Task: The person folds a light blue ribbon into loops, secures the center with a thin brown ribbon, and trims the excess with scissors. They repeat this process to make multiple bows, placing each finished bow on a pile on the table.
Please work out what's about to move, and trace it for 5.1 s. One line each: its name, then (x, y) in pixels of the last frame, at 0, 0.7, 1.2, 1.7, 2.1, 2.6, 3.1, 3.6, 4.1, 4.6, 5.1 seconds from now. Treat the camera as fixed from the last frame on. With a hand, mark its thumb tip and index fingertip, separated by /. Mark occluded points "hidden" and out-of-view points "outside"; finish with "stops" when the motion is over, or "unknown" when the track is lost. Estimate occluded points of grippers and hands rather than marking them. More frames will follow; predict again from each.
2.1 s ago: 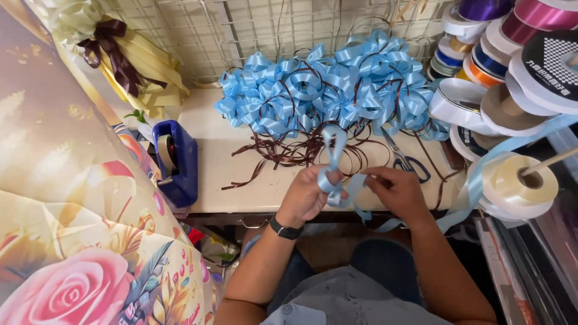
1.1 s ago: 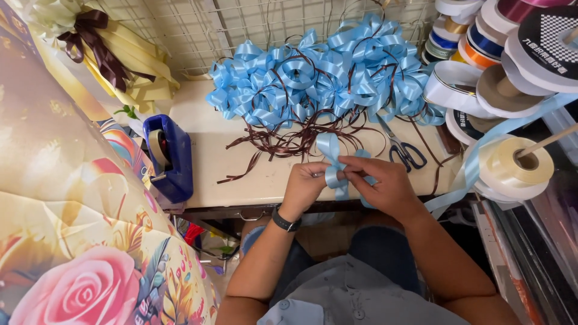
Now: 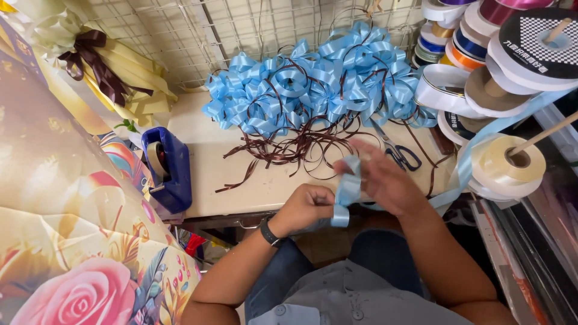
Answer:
light blue ribbon bow: (346, 191) (327, 178) (317, 165) (327, 170) (329, 177) (301, 170) (321, 174) (325, 163) (327, 176) (325, 196) (285, 180)
left hand: (340, 210)/(338, 209) (319, 168)/(321, 173) (315, 172)/(315, 170) (335, 181)/(333, 182) (339, 191)/(338, 187) (311, 176)/(308, 178) (330, 180)/(325, 183) (332, 168)/(327, 173) (335, 186)/(333, 182) (326, 201)/(325, 196) (275, 192)/(277, 192)
right hand: (375, 159)/(353, 142) (371, 179)/(361, 157) (367, 188)/(366, 188) (339, 183)/(339, 176) (342, 191)/(336, 191) (348, 207)/(340, 191) (379, 159)/(364, 151) (336, 166)/(335, 154) (339, 184)/(348, 176) (336, 191)/(325, 176) (506, 118)/(480, 118)

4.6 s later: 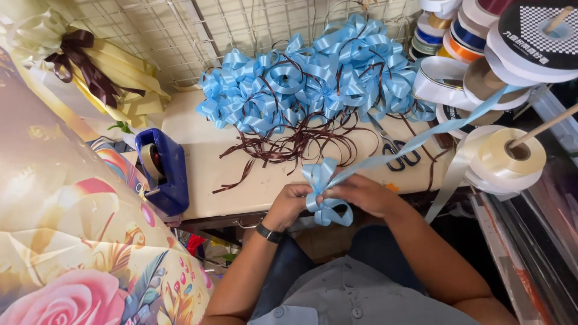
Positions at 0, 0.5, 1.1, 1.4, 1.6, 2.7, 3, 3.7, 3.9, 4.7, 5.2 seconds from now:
light blue ribbon bow: (322, 192) (282, 179) (311, 195) (317, 184) (313, 193) (320, 185) (309, 196) (318, 177) (317, 179) (323, 183) (333, 194)
left hand: (324, 198)/(322, 193) (272, 190)/(274, 190) (311, 196)/(313, 193) (316, 194)/(309, 193) (315, 197)/(310, 197) (306, 194)/(304, 193) (309, 189)/(309, 193) (324, 188)/(321, 189) (322, 189)/(319, 188) (329, 192)/(327, 189) (336, 207)/(336, 198)
right hand: (333, 187)/(322, 173) (506, 110)/(479, 110) (347, 164)/(342, 168) (339, 187)/(342, 189) (345, 172)/(346, 171) (366, 160)/(359, 155) (343, 210)/(346, 194) (321, 184)/(326, 178) (326, 187)/(325, 182) (337, 196)/(335, 201) (341, 199)/(342, 199)

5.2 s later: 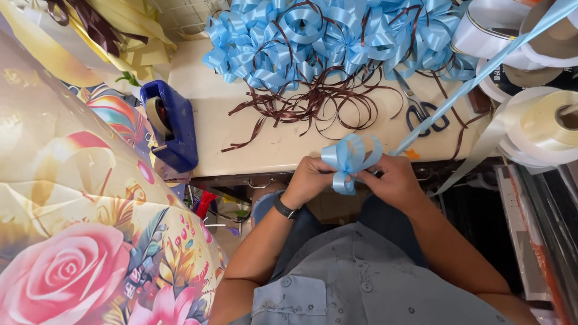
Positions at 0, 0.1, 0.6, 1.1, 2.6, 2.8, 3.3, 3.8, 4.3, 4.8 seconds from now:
light blue ribbon bow: (348, 161) (347, 158) (303, 149) (268, 148) (337, 148) (339, 145) (347, 148) (341, 142) (338, 141) (337, 146)
left hand: (350, 175)/(350, 165) (352, 171)/(351, 162) (307, 163)/(306, 154) (272, 158)/(266, 149) (338, 150)/(340, 152) (344, 147)/(343, 149) (355, 157)/(350, 161) (344, 155)/(339, 157) (353, 151)/(349, 151) (349, 155)/(345, 157)
right hand: (356, 166)/(358, 166) (355, 169)/(360, 166) (375, 155)/(384, 135) (350, 172)/(337, 167) (359, 154)/(355, 147) (351, 147)/(352, 136) (355, 133)/(362, 129) (365, 140)/(363, 136) (358, 146)/(352, 125) (353, 156)/(352, 139)

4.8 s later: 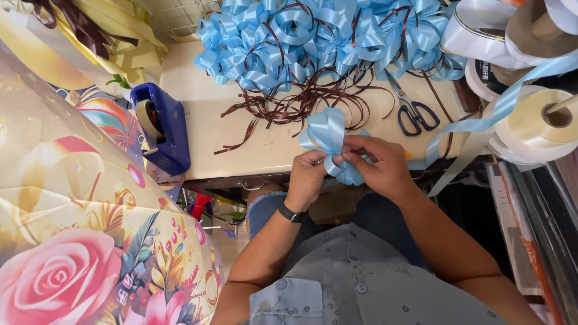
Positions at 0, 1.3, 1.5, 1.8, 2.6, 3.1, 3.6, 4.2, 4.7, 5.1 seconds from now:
light blue ribbon bow: (330, 144) (325, 173) (319, 175) (275, 150) (320, 161) (332, 164) (334, 171) (323, 171) (316, 171) (291, 159)
left hand: (342, 153)/(338, 155) (327, 178)/(324, 176) (316, 188)/(316, 182) (273, 158)/(275, 154) (325, 166)/(319, 169) (340, 173)/(338, 164) (333, 179)/(334, 169) (314, 177)/(314, 172) (312, 177)/(309, 175) (290, 168)/(285, 171)
right hand: (346, 154)/(344, 137) (349, 179)/(334, 165) (386, 134)/(371, 136) (573, 99)/(554, 91) (333, 168)/(333, 163) (342, 169)/(348, 169) (362, 159)/(338, 162) (407, 162)/(403, 168) (393, 137)/(372, 146) (458, 136)/(441, 140)

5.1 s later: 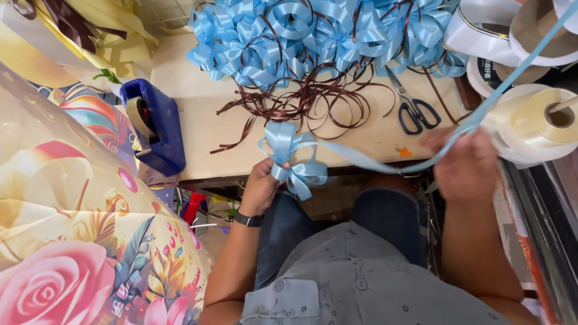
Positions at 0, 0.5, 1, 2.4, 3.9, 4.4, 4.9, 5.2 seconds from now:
light blue ribbon bow: (290, 158) (317, 159) (331, 165) (298, 151) (325, 171) (327, 170) (331, 172) (334, 178)
dark-handled scissors: (411, 105) (411, 105) (411, 105) (372, 182) (360, 182) (354, 181) (352, 177) (368, 170)
left hand: (288, 166)/(284, 170) (320, 172)/(315, 168) (334, 180)/(331, 169) (299, 160)/(297, 151) (328, 179)/(327, 174) (333, 181)/(328, 184) (338, 183)/(334, 185) (339, 188)/(336, 186)
right hand: (463, 136)/(445, 139) (330, 167)/(331, 170) (342, 172)/(357, 183) (377, 204)/(370, 197) (346, 197)/(356, 173) (340, 188)/(363, 183) (339, 190)/(361, 185) (347, 188)/(364, 179)

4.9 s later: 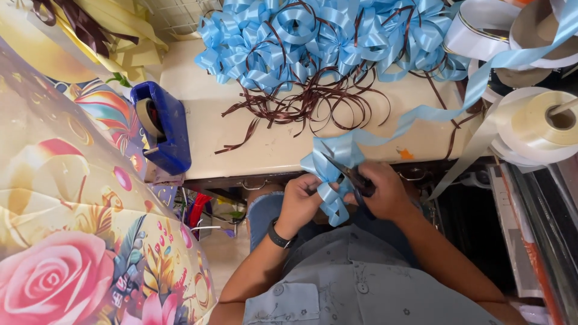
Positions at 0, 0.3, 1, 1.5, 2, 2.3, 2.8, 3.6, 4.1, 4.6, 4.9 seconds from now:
light blue ribbon bow: (332, 172) (335, 179) (270, 173) (255, 177) (289, 175) (275, 182) (286, 178) (331, 139) (348, 141) (347, 135) (319, 120)
dark-handled scissors: (351, 176) (368, 170) (428, 128) stops
thin brown ribbon tie: hidden hidden hidden hidden hidden hidden (340, 90) (336, 153) (353, 169) (355, 167) (324, 171)
left hand: (339, 184)/(335, 186) (340, 189)/(337, 187) (263, 179)/(263, 179) (248, 183)/(248, 185) (281, 181)/(281, 183) (268, 187)/(269, 189) (277, 182)/(276, 183) (336, 152)/(331, 150) (344, 155)/(345, 151) (338, 152)/(340, 159) (324, 131)/(322, 135)
right hand: (340, 191)/(363, 187) (349, 189)/(365, 181) (384, 98)/(386, 96) (417, 53)/(415, 56) (355, 96)/(359, 77) (351, 73)/(349, 64) (342, 88)/(341, 84) (346, 152)/(341, 148) (351, 174)/(359, 179) (351, 171)/(357, 168) (336, 194)/(328, 185)

